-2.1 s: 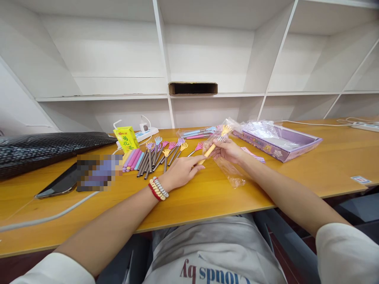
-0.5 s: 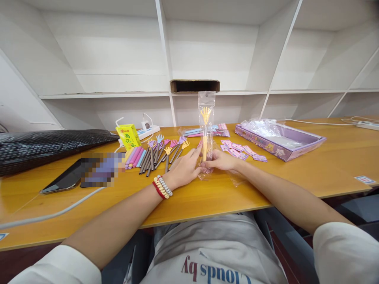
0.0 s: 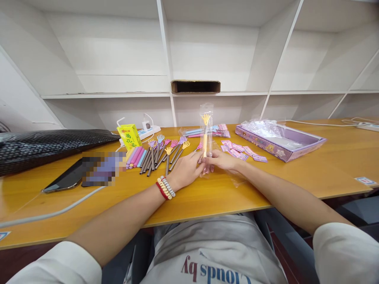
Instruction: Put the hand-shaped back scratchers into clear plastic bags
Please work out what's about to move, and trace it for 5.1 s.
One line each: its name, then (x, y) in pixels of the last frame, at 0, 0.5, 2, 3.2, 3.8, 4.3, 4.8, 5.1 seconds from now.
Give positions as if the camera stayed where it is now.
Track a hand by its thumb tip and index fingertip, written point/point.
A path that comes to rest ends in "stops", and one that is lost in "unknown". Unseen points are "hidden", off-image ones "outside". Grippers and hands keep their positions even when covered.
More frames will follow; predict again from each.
yellow back scratcher with yellow handle: (205, 138) (207, 136) (189, 142) (211, 148) (212, 158) (212, 161) (215, 160) (214, 157)
clear plastic bag: (206, 135) (208, 133) (187, 140) (212, 147) (212, 154) (213, 159) (215, 157) (214, 154)
left hand: (204, 164)/(207, 154) (205, 165)/(206, 148) (201, 151)/(197, 151) (222, 150)/(217, 152) (206, 167)/(213, 159) (209, 184)/(216, 180) (218, 183)/(217, 186) (219, 183)/(214, 186)
right hand: (201, 161)/(203, 168) (203, 159)/(202, 163) (203, 170)/(207, 175) (213, 165)/(206, 164) (212, 177)/(208, 170) (228, 185)/(218, 171) (218, 167)/(216, 165) (215, 168)/(214, 165)

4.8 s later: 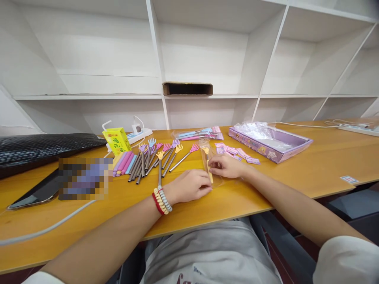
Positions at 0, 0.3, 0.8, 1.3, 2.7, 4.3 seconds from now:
yellow back scratcher with yellow handle: (208, 164) (207, 161) (208, 164) (207, 164) (208, 144) (206, 154)
clear plastic bag: (208, 161) (207, 158) (208, 161) (207, 161) (210, 140) (209, 152)
left hand: (212, 188)/(212, 191) (213, 188)/(209, 191) (212, 183)/(210, 183) (209, 174)/(207, 175) (205, 161)/(199, 158) (192, 165)/(191, 170)
right hand: (212, 171)/(210, 169) (209, 172)/(208, 169) (221, 179)/(216, 178) (213, 176)/(213, 177) (205, 163)/(203, 162) (224, 150)/(223, 144)

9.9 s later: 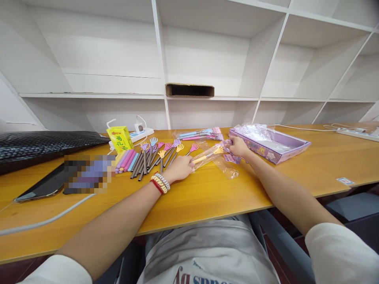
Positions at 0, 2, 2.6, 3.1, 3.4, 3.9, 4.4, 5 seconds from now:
yellow back scratcher with yellow handle: (207, 155) (207, 156) (202, 134) (203, 139) (204, 139) (205, 140) (201, 142) (201, 142)
clear plastic bag: (210, 154) (209, 155) (204, 133) (205, 138) (207, 138) (207, 139) (203, 141) (203, 141)
clear plastic bag: (225, 166) (225, 166) (225, 166) (225, 166) (225, 166) (225, 166) (216, 167) (214, 182)
small pink label card: (227, 144) (227, 144) (225, 133) (221, 137) (221, 136) (222, 140) stops
left hand: (194, 164)/(192, 169) (193, 163)/(192, 168) (185, 136)/(184, 136) (189, 139)/(188, 140) (190, 139)/(188, 137) (191, 138)/(192, 137) (209, 175)/(210, 167) (212, 179)/(210, 169)
right hand: (227, 145)/(230, 145) (225, 143)/(230, 144) (225, 130)/(230, 133) (220, 134)/(226, 135) (220, 134)/(225, 133) (222, 137)/(225, 134) (206, 163)/(208, 159) (211, 165)/(208, 164)

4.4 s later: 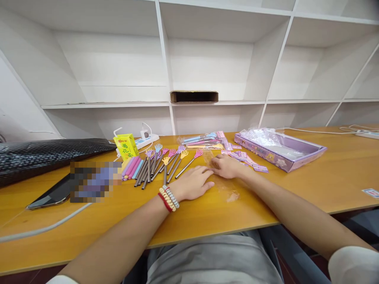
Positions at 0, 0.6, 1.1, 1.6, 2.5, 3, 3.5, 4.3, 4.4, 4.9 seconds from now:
clear plastic bag: (220, 177) (219, 192) (214, 187) (210, 186) stops
yellow back scratcher with metal shaft: (165, 171) (165, 171) (165, 171) (165, 171) (205, 165) (208, 160) (210, 155) stops
yellow handle grip: (123, 168) (123, 168) (123, 168) (123, 168) (123, 168) (123, 168) (123, 168) (123, 168) (123, 168) (117, 173)
left hand: (214, 184)/(215, 175) (217, 188)/(215, 177) (210, 179)/(206, 177) (174, 163)/(169, 161) (207, 168)/(201, 167) (198, 157)/(198, 159) (128, 158)/(119, 157) unknown
right hand: (211, 170)/(213, 165) (216, 172)/(213, 170) (215, 176)/(209, 167) (214, 172)/(209, 166) (212, 165)/(207, 155) (214, 160)/(214, 157) (217, 155)/(219, 154) stops

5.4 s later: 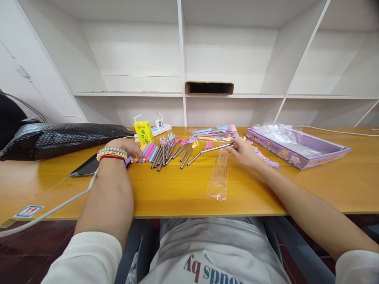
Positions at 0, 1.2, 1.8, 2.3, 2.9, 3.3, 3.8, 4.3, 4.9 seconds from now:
yellow back scratcher with metal shaft: (223, 146) (223, 145) (235, 138) (236, 140) (233, 143) (231, 144) (231, 146) stops
yellow handle grip: (135, 156) hidden (208, 145) (206, 146) (205, 151) (203, 153) stops
right hand: (227, 148)/(229, 147) (227, 147)/(230, 146) (236, 138)/(241, 141) (236, 140)/(243, 141) (234, 143)/(241, 142) (231, 144)/(239, 145) (230, 146)/(236, 148) (230, 146)/(236, 149) (230, 150)/(231, 151)

